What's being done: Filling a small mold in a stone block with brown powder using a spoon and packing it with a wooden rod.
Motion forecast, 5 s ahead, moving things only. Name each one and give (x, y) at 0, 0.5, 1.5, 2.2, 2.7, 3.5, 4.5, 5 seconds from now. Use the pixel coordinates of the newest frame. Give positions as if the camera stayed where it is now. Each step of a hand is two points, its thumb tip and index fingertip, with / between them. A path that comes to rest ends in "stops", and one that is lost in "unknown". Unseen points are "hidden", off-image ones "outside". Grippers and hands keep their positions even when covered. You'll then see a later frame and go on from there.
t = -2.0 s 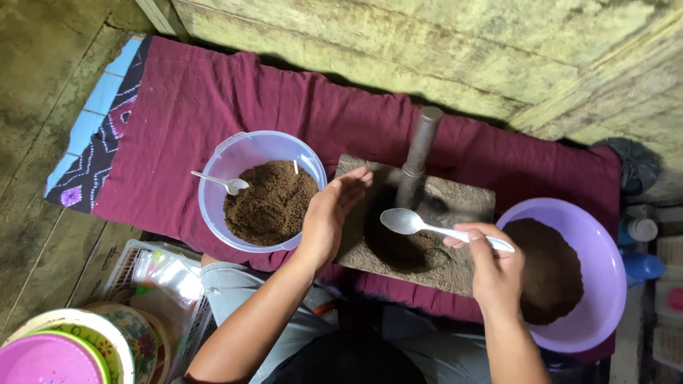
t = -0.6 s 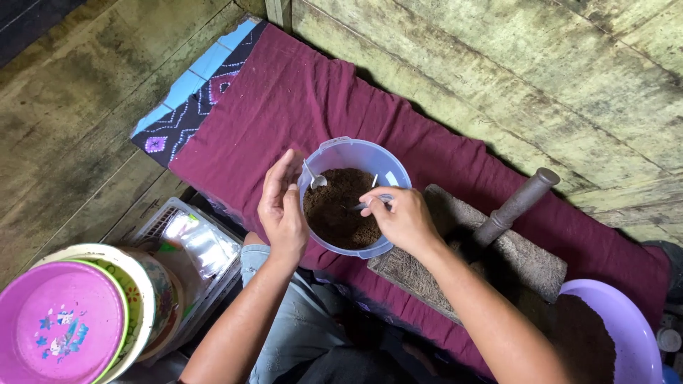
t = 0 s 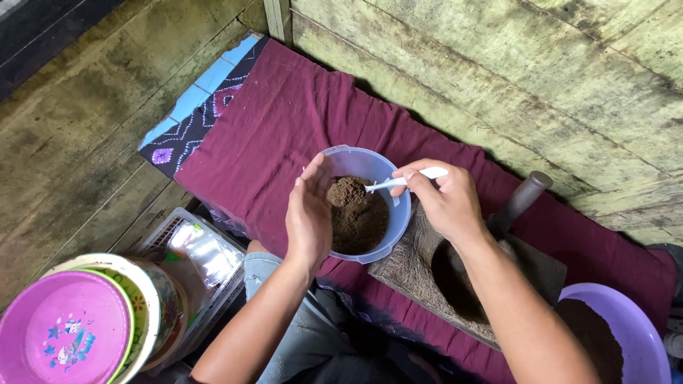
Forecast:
metal spoon: (388, 183) (411, 189) (532, 300) (455, 248) (377, 227) (393, 186) (502, 282) (531, 289)
left hand: (299, 179)/(319, 152) (325, 182)/(361, 165) (494, 250)/(503, 253) (326, 173)/(359, 157) (281, 169)/(315, 150) (301, 178)/(327, 157) (455, 224)/(472, 218) (466, 229)/(482, 225)
right hand: (406, 176)/(392, 174) (430, 182)/(416, 181) (542, 317)/(532, 305) (466, 219)/(449, 214) (377, 226)/(376, 231) (409, 173)/(397, 176) (507, 296)/(496, 284) (551, 303)/(539, 290)

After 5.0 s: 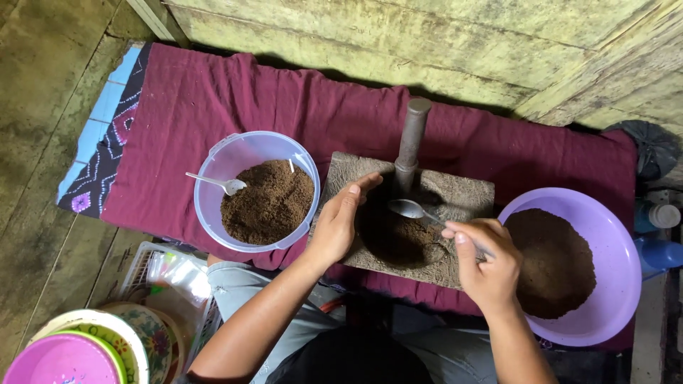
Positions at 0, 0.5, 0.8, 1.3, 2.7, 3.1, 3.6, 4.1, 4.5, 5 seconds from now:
metal spoon: (440, 224) (454, 229) (431, 227) (432, 238) (443, 219) (440, 209) (426, 224) (422, 263) (449, 216) (444, 232)
dark pestle rod: (410, 148) (406, 158) (393, 149) (350, 145) (354, 156) (353, 155) (352, 156) (352, 154) (350, 156) (374, 157)
left hand: (355, 186)/(379, 175) (420, 150)/(405, 145) (385, 135)/(400, 124) (332, 135)/(351, 102) (330, 145)/(339, 113) (332, 148)/(342, 113) (331, 148)/(340, 113) (335, 146)/(342, 116) (328, 149)/(337, 115) (363, 139)/(374, 116)
right hand: (461, 232)/(447, 223) (469, 236)/(457, 229) (442, 228)/(436, 226) (436, 254)/(427, 246) (441, 223)/(430, 222) (439, 224)/(431, 221) (425, 221)/(417, 227) (421, 267)/(415, 268) (446, 223)/(436, 215) (447, 236)/(437, 231)

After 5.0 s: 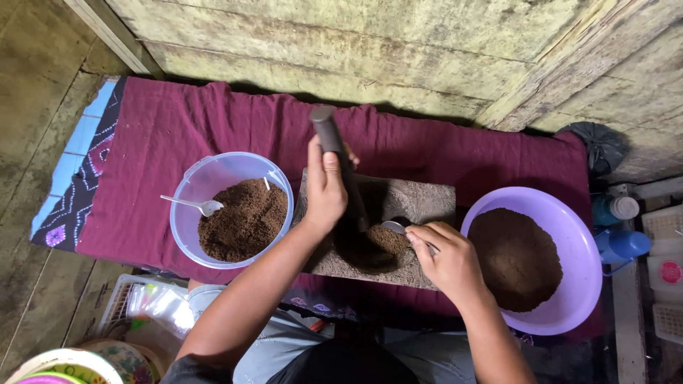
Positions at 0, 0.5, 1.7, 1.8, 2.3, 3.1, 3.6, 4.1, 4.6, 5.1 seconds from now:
metal spoon: (411, 234) (420, 232) (220, 216) (229, 206) (231, 222) (226, 181) (349, 189) (405, 224) (414, 215) (325, 197)
dark pestle rod: (340, 169) (359, 159) stops
left hand: (327, 152)/(336, 131) (335, 172)/(339, 148) (122, 226)/(148, 194) (122, 226)/(149, 194) (128, 221)/(154, 190) (166, 215)/(192, 179) (264, 190)/(298, 167) (343, 201)/(353, 185) (340, 200)/(350, 185) (212, 191)/(222, 165)
right hand: (413, 237)/(404, 233) (430, 234)/(421, 230) (228, 218)/(219, 222) (233, 202)/(229, 206) (234, 211)/(233, 225) (235, 163)/(227, 170) (367, 170)/(354, 175) (410, 241)/(400, 232) (428, 225)/(418, 219) (351, 193)/(342, 189)

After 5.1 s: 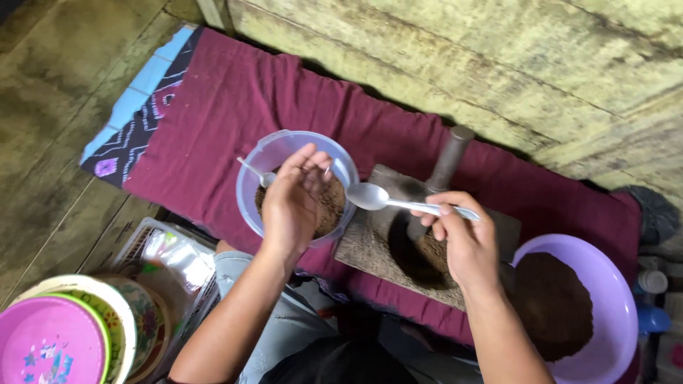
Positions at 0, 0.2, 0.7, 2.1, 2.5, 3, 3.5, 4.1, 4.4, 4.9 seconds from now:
metal spoon: (410, 205) (342, 182) (293, 200) (326, 171) (448, 199) (487, 244) (498, 242) (386, 195) (334, 180) (297, 199)
left hand: (300, 170)/(313, 146) (236, 162)/(250, 137) (228, 166)/(242, 143) (256, 176)/(296, 154) (351, 176)/(393, 163) (416, 213)/(420, 186) (409, 206)/(416, 185) (271, 163)/(305, 140) (223, 166)/(253, 140) (222, 164)/(253, 138)
right hand: (441, 209)/(430, 201) (362, 184)/(350, 174) (311, 194)/(296, 201) (350, 161)/(337, 164) (476, 193)/(460, 194) (502, 269)/(484, 256) (520, 255)/(510, 247) (421, 193)/(408, 186) (361, 177)/(349, 172) (302, 196)/(296, 201)

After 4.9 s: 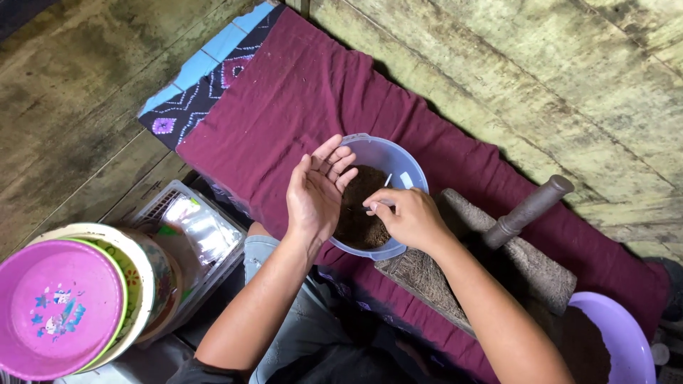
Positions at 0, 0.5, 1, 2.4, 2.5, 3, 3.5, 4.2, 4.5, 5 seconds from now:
metal spoon: (374, 208) (386, 204) (412, 191) (505, 317) (510, 319) (513, 319) (533, 319) stops
translucent blue plastic tub of brown powder: (369, 196) (369, 196) (369, 196) (369, 196) (369, 196) (369, 196) (369, 196) (370, 197) (360, 178) (327, 145)
left hand: (306, 156)/(339, 137) (306, 157)/(340, 140) (309, 161)/(341, 140) (493, 259)/(505, 249) (500, 267)/(509, 262) (501, 279)/(512, 273) (425, 250)/(449, 243) (322, 185)/(322, 169) (311, 164)/(315, 151) (273, 127)/(279, 116)
right hand: (376, 205)/(367, 208) (405, 199)/(391, 196) (439, 183)/(423, 181) (526, 337)/(519, 327) (529, 339)/(524, 330) (525, 334)/(530, 318) (513, 301)/(508, 286) (421, 207)/(431, 185) (416, 176)/(419, 159) (381, 146)/(384, 128)

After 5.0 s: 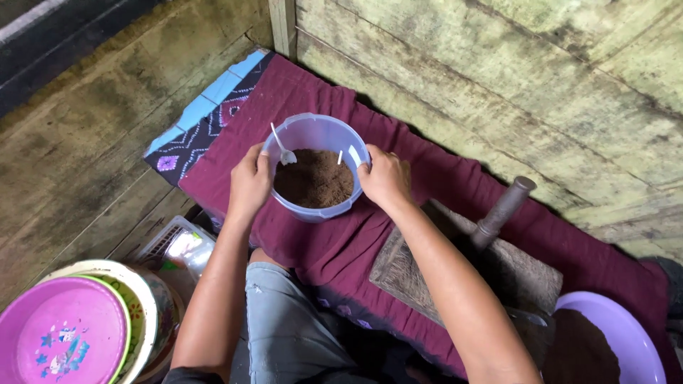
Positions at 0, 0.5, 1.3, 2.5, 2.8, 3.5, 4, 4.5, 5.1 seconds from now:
metal spoon: (521, 315) (521, 315) (510, 321) (516, 295) (524, 303) (495, 304) (483, 299) (525, 272) (515, 283)
dark pestle rod: (498, 217) (498, 217) (506, 231) (462, 187) (464, 185) stops
left hand: (265, 153)/(271, 144) (346, 230)/(363, 223) (536, 225)/(519, 225) (482, 147)/(481, 160) (484, 148)/(483, 160) (488, 150)/(485, 164) (491, 151)/(485, 164) (491, 152)/(485, 166) (494, 152)/(485, 170)
right hand: (364, 165)/(366, 149) (453, 286)/(450, 268) (512, 327)/(510, 311) (518, 293)/(511, 296) (524, 298)/(520, 305) (486, 299)/(473, 299) (481, 300)/(467, 293) (530, 277)/(524, 282) (513, 292)/(504, 287)

